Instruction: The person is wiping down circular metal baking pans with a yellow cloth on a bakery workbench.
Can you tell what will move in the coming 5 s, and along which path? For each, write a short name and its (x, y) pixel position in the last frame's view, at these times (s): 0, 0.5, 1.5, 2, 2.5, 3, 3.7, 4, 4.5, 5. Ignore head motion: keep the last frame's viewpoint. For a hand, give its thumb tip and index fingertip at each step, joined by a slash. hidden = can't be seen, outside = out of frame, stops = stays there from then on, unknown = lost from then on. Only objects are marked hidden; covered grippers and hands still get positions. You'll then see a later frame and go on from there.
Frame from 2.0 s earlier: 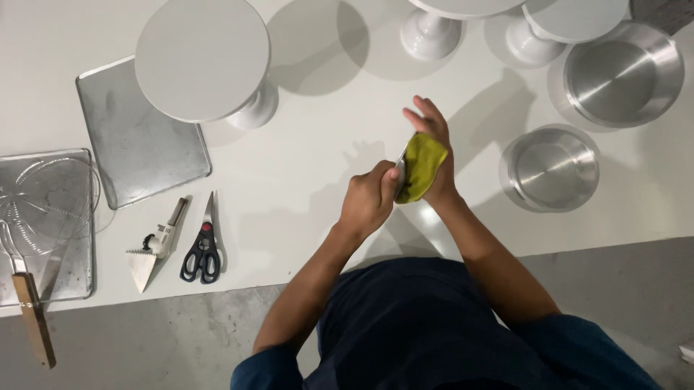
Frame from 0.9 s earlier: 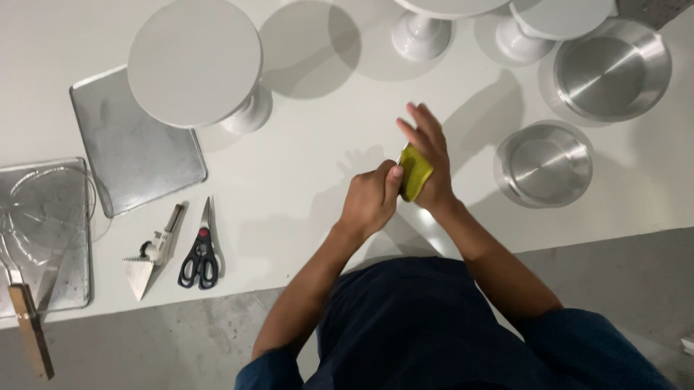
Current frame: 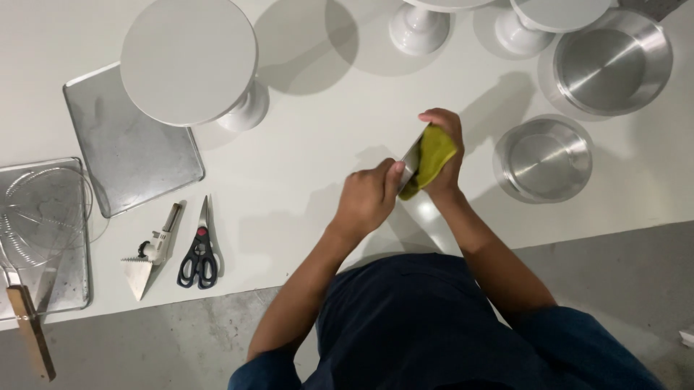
shallow round metal baking pan: (413, 159) (401, 151) (363, 128) (372, 133) (364, 141) (379, 144) (368, 149) (364, 144) (381, 148) (405, 124)
yellow cloth: (429, 159) (439, 138) (392, 128) (396, 168) (396, 126) (398, 168) (402, 173) (381, 143) (403, 172) (449, 170)
left hand: (401, 163)/(394, 183) (372, 172)/(374, 192) (310, 142)/(333, 166) (309, 145)/(338, 157) (315, 153)/(340, 171) (320, 150)/(337, 174) (311, 154)/(336, 171) (320, 148)/(341, 173) (358, 161)/(364, 183) (439, 180)/(417, 172)
right hand: (417, 142)/(421, 126) (451, 99)/(451, 80) (368, 142)/(357, 110) (369, 182)/(370, 143) (372, 125)/(367, 90) (368, 180)/(354, 150) (378, 183)/(384, 150) (362, 140)/(347, 118) (403, 144)/(397, 138) (453, 162)/(437, 150)

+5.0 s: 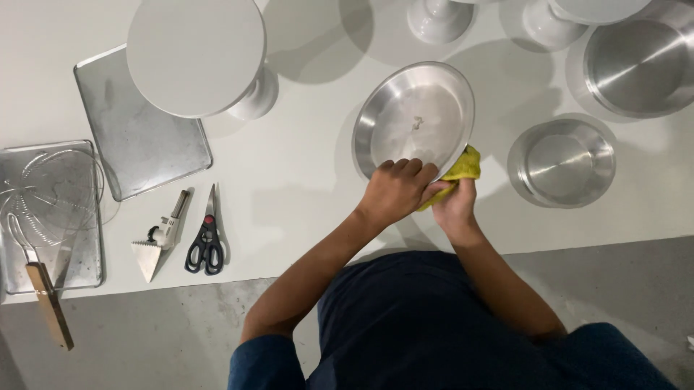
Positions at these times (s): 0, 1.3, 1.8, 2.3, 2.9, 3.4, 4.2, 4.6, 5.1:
shallow round metal baking pan: (414, 122) (396, 165) (396, 163) (381, 153) (385, 163) (381, 154) (370, 153) (383, 148) (401, 152)
yellow cloth: (459, 171) (418, 152) (421, 132) (411, 187) (395, 164) (395, 206) (397, 173) (393, 190) (508, 140)
left hand: (446, 185)/(424, 176) (353, 164)/(354, 145) (356, 164)/(356, 145) (333, 154)/(335, 139) (333, 165)/(341, 152) (319, 160)/(335, 149) (311, 156)/(326, 146) (324, 121)/(342, 124) (326, 140)/(355, 151)
right hand: (463, 163)/(448, 149) (402, 175)/(395, 137) (397, 139)/(376, 121) (413, 199)/(403, 186) (389, 135)/(378, 120) (392, 227)/(382, 194) (401, 171)/(395, 142) (392, 218)/(383, 187) (525, 128)/(514, 115)

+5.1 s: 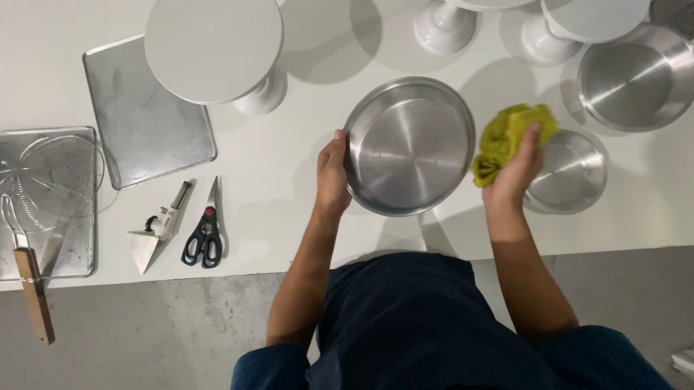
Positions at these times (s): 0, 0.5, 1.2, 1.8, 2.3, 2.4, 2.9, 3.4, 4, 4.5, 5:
shallow round metal baking pan: (409, 146) (408, 147) (396, 146) (405, 150) (398, 168) (391, 163) (392, 140) (405, 140) (385, 171) (479, 145) (458, 143)
yellow cloth: (510, 141) (419, 128) (421, 110) (380, 137) (370, 154) (372, 139) (433, 159) (420, 208) (412, 218) stops
left hand: (337, 132)/(364, 145) (355, 138)/(381, 155) (333, 145)/(358, 164) (331, 146)/(360, 157) (345, 147)/(369, 171) (348, 152)/(365, 176) (347, 152)/(364, 177) (408, 179)/(399, 181) (320, 164)/(344, 176) (312, 149)/(367, 135) (281, 135)/(319, 104)
right hand: (527, 128)/(515, 118) (393, 144)/(399, 109) (402, 128)/(411, 93) (354, 168)/(352, 136) (371, 171)/(365, 142) (373, 154)/(373, 128) (444, 134)/(435, 136) (413, 172)/(401, 180) (458, 163)/(461, 155) (550, 131)/(531, 135) (544, 138)/(528, 146)

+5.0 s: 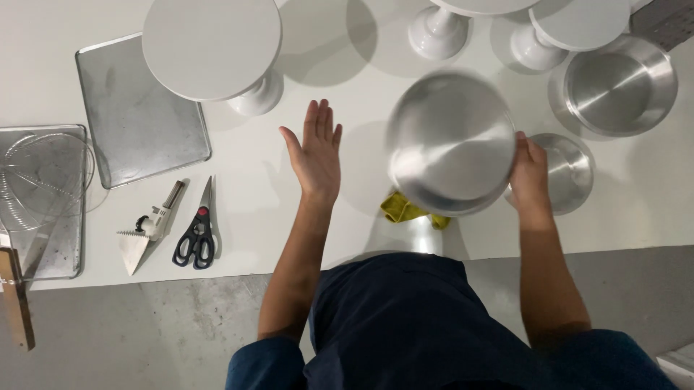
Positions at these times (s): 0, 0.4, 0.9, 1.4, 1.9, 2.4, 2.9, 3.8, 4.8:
shallow round metal baking pan: (452, 143) (658, 155) (453, 137) (437, 154) (635, 123) (635, 150) (504, 107) (633, 143) (467, 153)
left hand: (280, 130)/(317, 102) (284, 125)/(312, 98) (290, 125)/(311, 104) (284, 124)/(308, 106) (289, 128)/(313, 111) (288, 130)/(314, 116) (289, 129)/(316, 116) (296, 127)/(326, 117) (298, 127)/(323, 112)
right hand: (535, 138)/(520, 145) (587, 120)/(576, 141) (536, 105)/(515, 116) (506, 127)/(488, 132) (562, 132)/(548, 135) (548, 121)/(528, 134) (577, 117)/(558, 130) (541, 120)/(525, 121) (541, 125)/(523, 128)

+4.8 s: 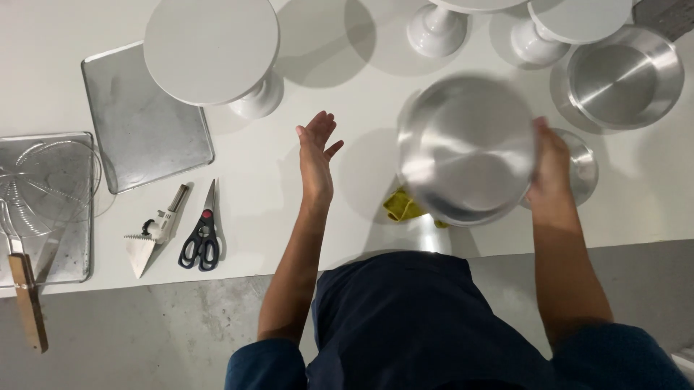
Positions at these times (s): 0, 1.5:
shallow round metal baking pan: (468, 149) (364, 169)
left hand: (298, 128)/(323, 113) (311, 138)/(330, 141)
right hand: (543, 119)/(525, 123) (513, 128)/(480, 135)

